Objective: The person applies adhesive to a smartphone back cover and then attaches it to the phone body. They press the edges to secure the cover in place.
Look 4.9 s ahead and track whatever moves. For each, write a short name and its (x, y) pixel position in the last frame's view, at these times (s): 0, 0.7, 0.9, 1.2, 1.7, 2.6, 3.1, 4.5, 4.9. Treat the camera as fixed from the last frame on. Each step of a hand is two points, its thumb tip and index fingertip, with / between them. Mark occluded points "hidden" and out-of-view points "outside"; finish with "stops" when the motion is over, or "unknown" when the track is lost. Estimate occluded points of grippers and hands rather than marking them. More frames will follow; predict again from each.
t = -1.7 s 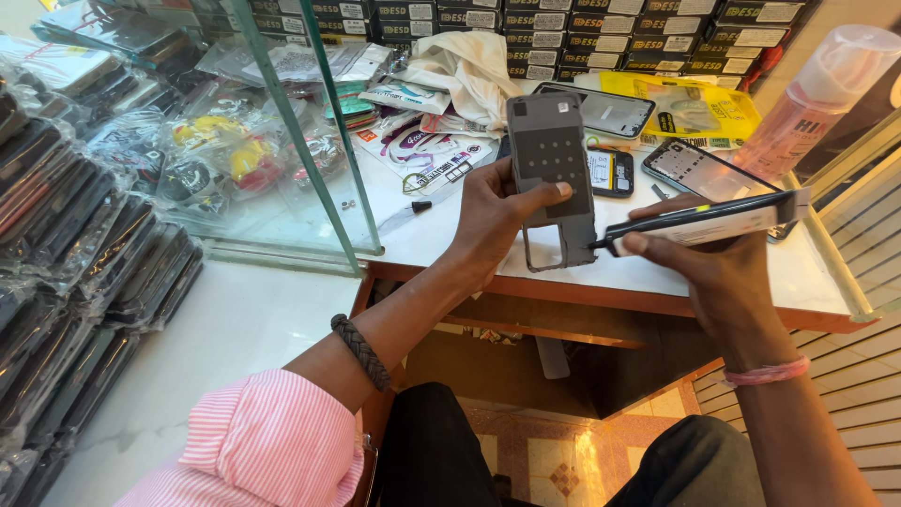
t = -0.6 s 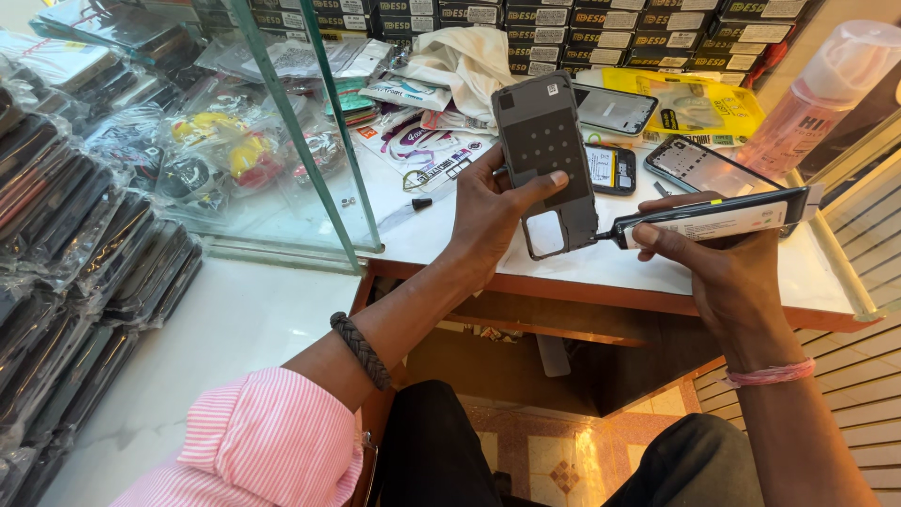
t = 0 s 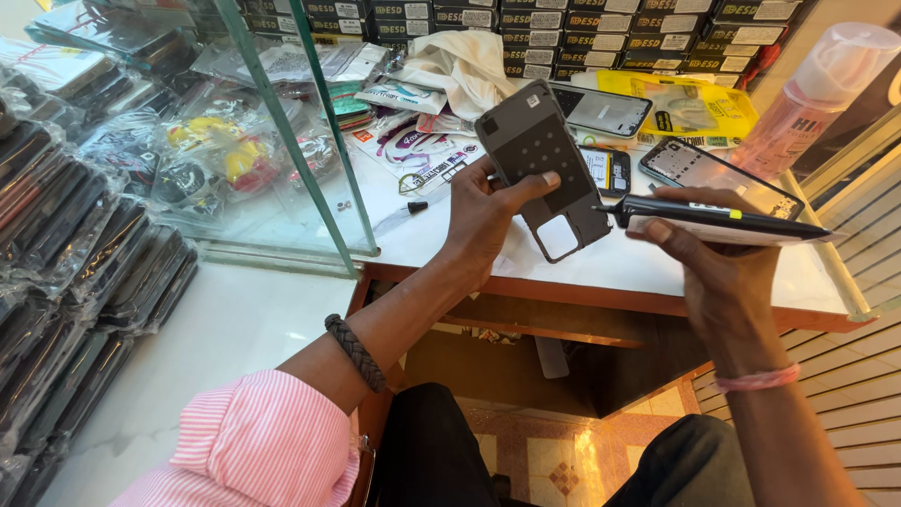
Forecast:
black and white adhesive tube: (714, 223) (675, 229) (675, 223) (676, 217) (677, 220) (675, 222) (668, 223) (703, 214) (734, 207)
right hand: (656, 228)/(669, 192) (618, 233)/(645, 200) (620, 228)/(641, 201) (622, 226)/(639, 203) (623, 229)/(633, 205) (618, 236)/(633, 202) (610, 235)/(625, 204) (641, 208)/(674, 188) (688, 191)/(707, 177)

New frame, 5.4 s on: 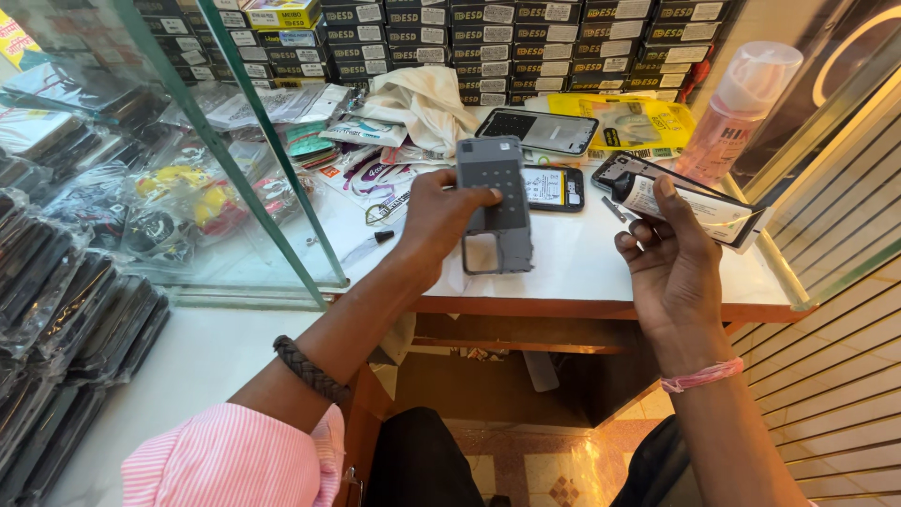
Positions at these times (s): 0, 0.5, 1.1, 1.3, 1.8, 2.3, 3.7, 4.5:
gray phone back cover: (494, 203) (514, 259) (526, 267) stops
black and white adhesive tube: (688, 208) (711, 205) (714, 206) (710, 206) (680, 196) (675, 196) stops
left hand: (493, 196)/(491, 193) (522, 254)/(501, 194) (543, 179)/(477, 131) (441, 142)/(430, 135) (408, 213)/(417, 204) (591, 182)/(593, 165) stops
right hand: (668, 187)/(664, 190) (716, 184)/(690, 185) (720, 182)/(694, 185) (719, 181)/(691, 184) (689, 184)/(669, 179) (685, 180)/(647, 180) (690, 178)/(651, 186) (691, 177)/(652, 188)

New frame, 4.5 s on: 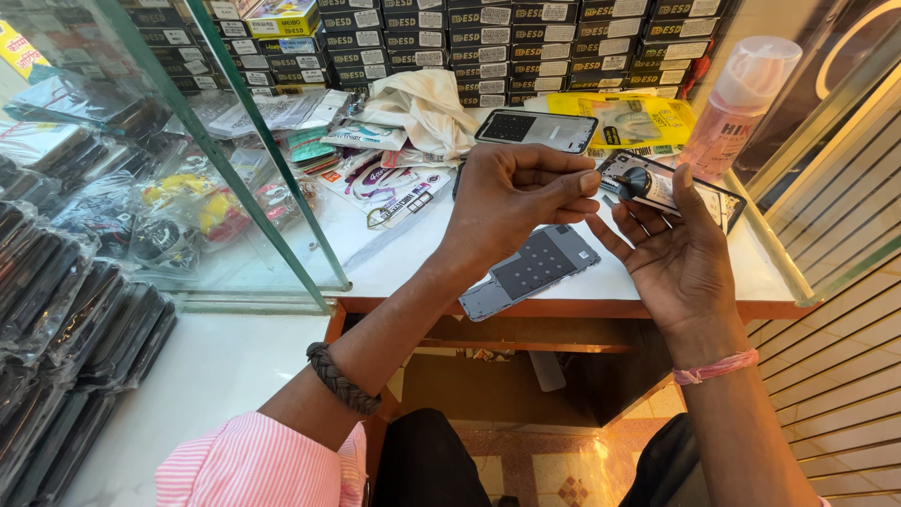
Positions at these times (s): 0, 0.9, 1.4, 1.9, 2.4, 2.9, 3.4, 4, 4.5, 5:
left hand: (587, 179)/(591, 163) (573, 185)/(579, 168) (570, 179)/(572, 171) (575, 177)/(578, 169) stops
right hand: (691, 175)/(653, 186) (662, 194)/(651, 190) (661, 203)/(651, 190) (663, 198)/(655, 195) (665, 193)/(652, 192) (675, 184)/(662, 192) (675, 185)/(658, 190) (661, 203)/(655, 195) (664, 198)/(654, 194) (668, 191)/(657, 194)

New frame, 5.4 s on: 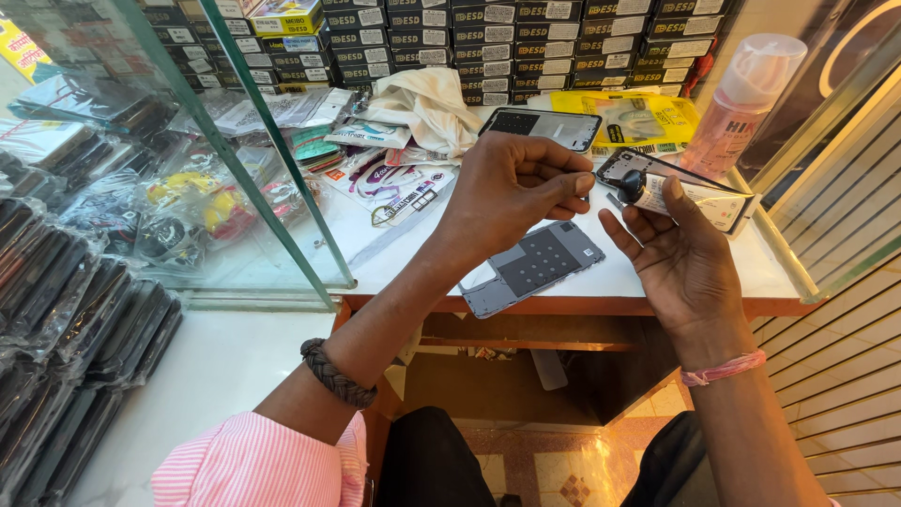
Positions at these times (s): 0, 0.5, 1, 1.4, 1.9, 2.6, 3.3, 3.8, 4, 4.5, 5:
black and white adhesive tube: (681, 199) (682, 199) (682, 198) (682, 198) (683, 199) (682, 199) (684, 207) (693, 183) (677, 177) (640, 195) (642, 207)
right hand: (677, 185)/(663, 193) (679, 185)/(664, 193) (679, 185)/(663, 193) (679, 185)/(664, 193) (680, 184)/(664, 192) (679, 186)/(663, 192) (658, 202)/(655, 184) (652, 205)/(689, 129) (673, 227)/(687, 137) (619, 208)/(632, 175) (620, 196)/(619, 178)

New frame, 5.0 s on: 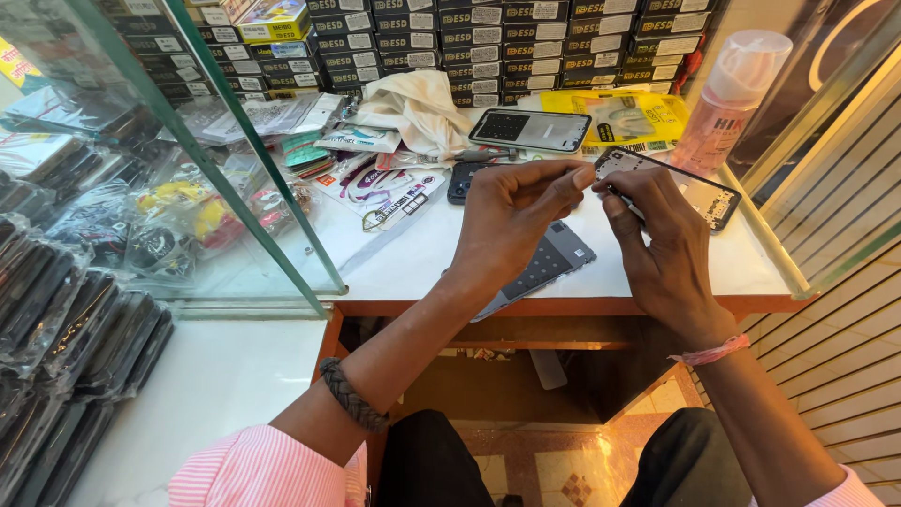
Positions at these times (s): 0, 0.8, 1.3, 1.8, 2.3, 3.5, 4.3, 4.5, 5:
left hand: (583, 177)/(591, 168) (589, 185)/(592, 180) (590, 186)/(591, 182) (591, 195)/(592, 191) (582, 189)/(590, 186) stops
right hand: (607, 198)/(606, 181) (609, 202)/(603, 186) (606, 206)/(601, 187) (602, 210)/(596, 193) stops

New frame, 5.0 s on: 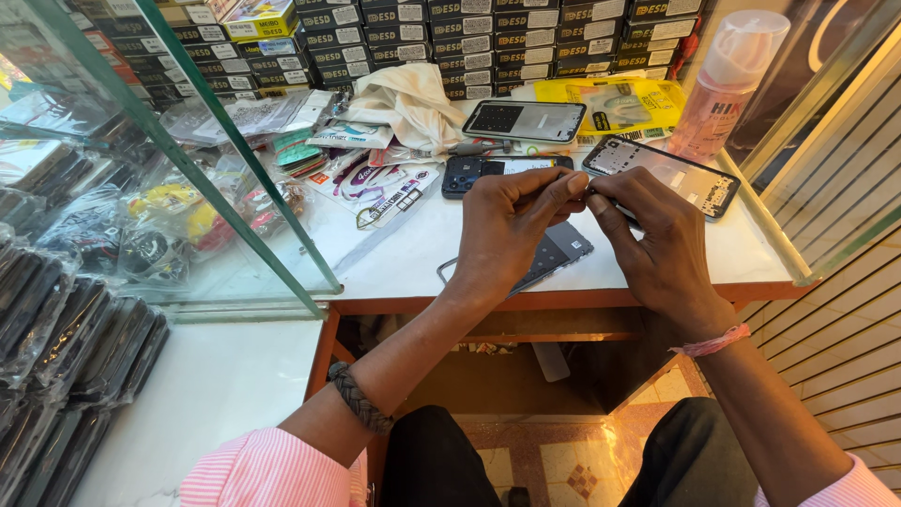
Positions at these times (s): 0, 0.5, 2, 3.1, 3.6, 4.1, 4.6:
left hand: (578, 182)/(583, 178) (576, 180)/(582, 179) (578, 181)/(583, 177) (579, 189)/(581, 183) (581, 190)/(586, 185) (572, 188)/(581, 177) (564, 198)/(574, 181)

